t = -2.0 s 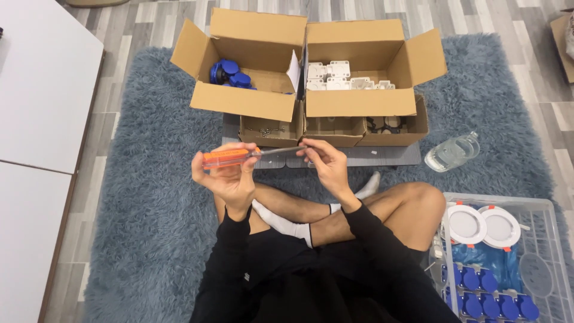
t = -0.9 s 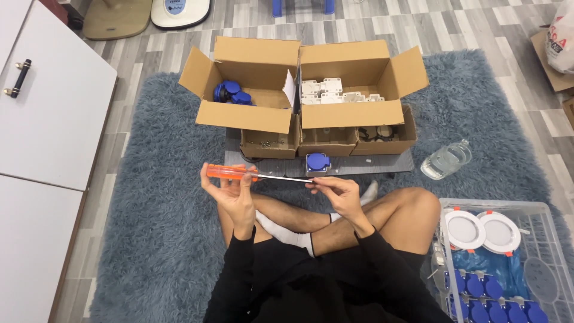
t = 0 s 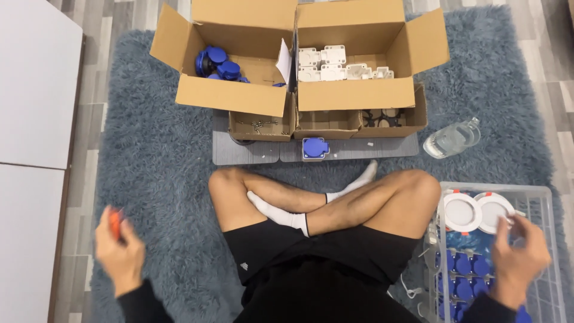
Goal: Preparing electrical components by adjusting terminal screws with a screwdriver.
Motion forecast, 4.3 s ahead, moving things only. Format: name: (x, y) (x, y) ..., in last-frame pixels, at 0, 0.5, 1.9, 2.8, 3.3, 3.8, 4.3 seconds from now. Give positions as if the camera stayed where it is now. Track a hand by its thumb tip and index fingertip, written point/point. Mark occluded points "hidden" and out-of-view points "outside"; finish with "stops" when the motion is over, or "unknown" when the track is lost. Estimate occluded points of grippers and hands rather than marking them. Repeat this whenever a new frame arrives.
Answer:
orange-handled screwdriver: (116, 224) (181, 178) (275, 122) (295, 112) (301, 111) (304, 117) (304, 119)
white socket with blue lid: (315, 149) (315, 149) (320, 138) (320, 145) stops
left hand: (124, 224)/(108, 208) (192, 176)/(175, 158) (279, 124)/(257, 98) (302, 115)/(283, 88) (302, 110)/(303, 87) (299, 112)/(308, 89) (297, 115)/(308, 93)
right hand: (506, 219)/(516, 214) (411, 166)/(416, 162) (308, 154)/(312, 149) (312, 157)/(319, 161) stops

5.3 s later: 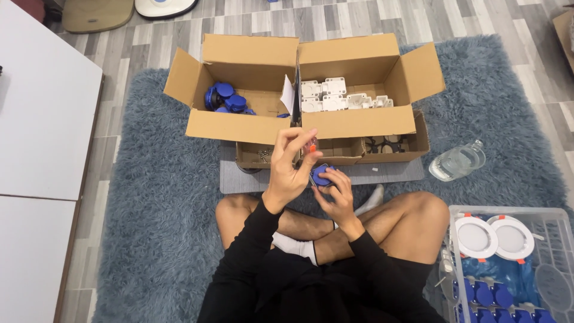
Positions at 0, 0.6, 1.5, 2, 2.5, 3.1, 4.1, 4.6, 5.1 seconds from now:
left hand: (320, 153)/(315, 128) (308, 149)/(316, 127) (317, 154)/(319, 129) (324, 155)/(315, 128) (321, 153)/(317, 128) (315, 151)/(322, 128) (325, 154)/(319, 130) (317, 151)/(315, 127) (312, 151)/(318, 128)

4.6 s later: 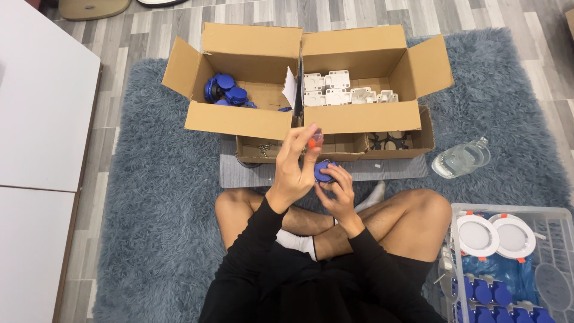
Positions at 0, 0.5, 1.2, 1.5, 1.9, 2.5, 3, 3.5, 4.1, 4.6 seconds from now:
left hand: (319, 148)/(318, 123) (314, 148)/(321, 124) (318, 147)/(316, 123) (325, 152)/(317, 127) (326, 152)/(318, 127) (311, 147)/(319, 126) (324, 152)/(322, 127) (331, 151)/(320, 125) (320, 148)/(317, 125) (314, 147)/(318, 125)

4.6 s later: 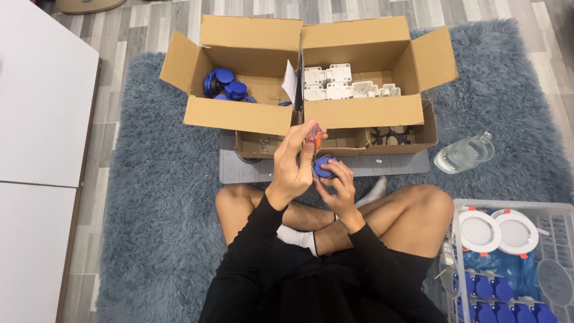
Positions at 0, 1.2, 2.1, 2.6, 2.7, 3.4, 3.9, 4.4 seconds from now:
orange-handled screwdriver: (317, 142) (313, 138) (315, 214) (329, 237) (331, 244) (337, 220) (346, 229) (335, 237)
white socket with blue lid: (324, 167) (325, 167) (320, 165) (322, 176) (323, 181) (339, 170) stops
left hand: (313, 143)/(317, 120) (322, 145)/(307, 115) (317, 214)/(326, 202) (335, 247)/(341, 232) (331, 247)/(336, 232) (336, 224)/(345, 217) (341, 226)/(346, 225) (336, 237)/(340, 231)
right hand: (315, 178)/(321, 181) (314, 177)/(320, 179) (312, 176)/(318, 177) (313, 189)/(322, 188) (318, 194)/(324, 192) (342, 211)/(337, 206) (336, 229)/(338, 223) (332, 228)/(337, 228)

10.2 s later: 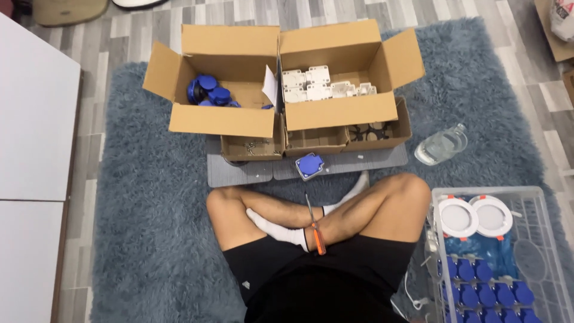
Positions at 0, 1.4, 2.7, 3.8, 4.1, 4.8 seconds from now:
orange-handled screwdriver: (316, 228) (308, 238) (298, 236) stops
white socket with blue lid: (309, 166) (309, 166) (310, 175) (320, 223) stops
left hand: (259, 276)/(251, 278) (317, 252)/(314, 235) (311, 184)/(298, 172) (317, 230)/(315, 210) (311, 229)/(317, 211) (314, 227)/(317, 213)
right hand: (391, 322)/outside (316, 254)/(312, 240) (324, 216)/(321, 205) (320, 240)/(320, 206) (320, 242)/(318, 212) (319, 238)/(319, 211)

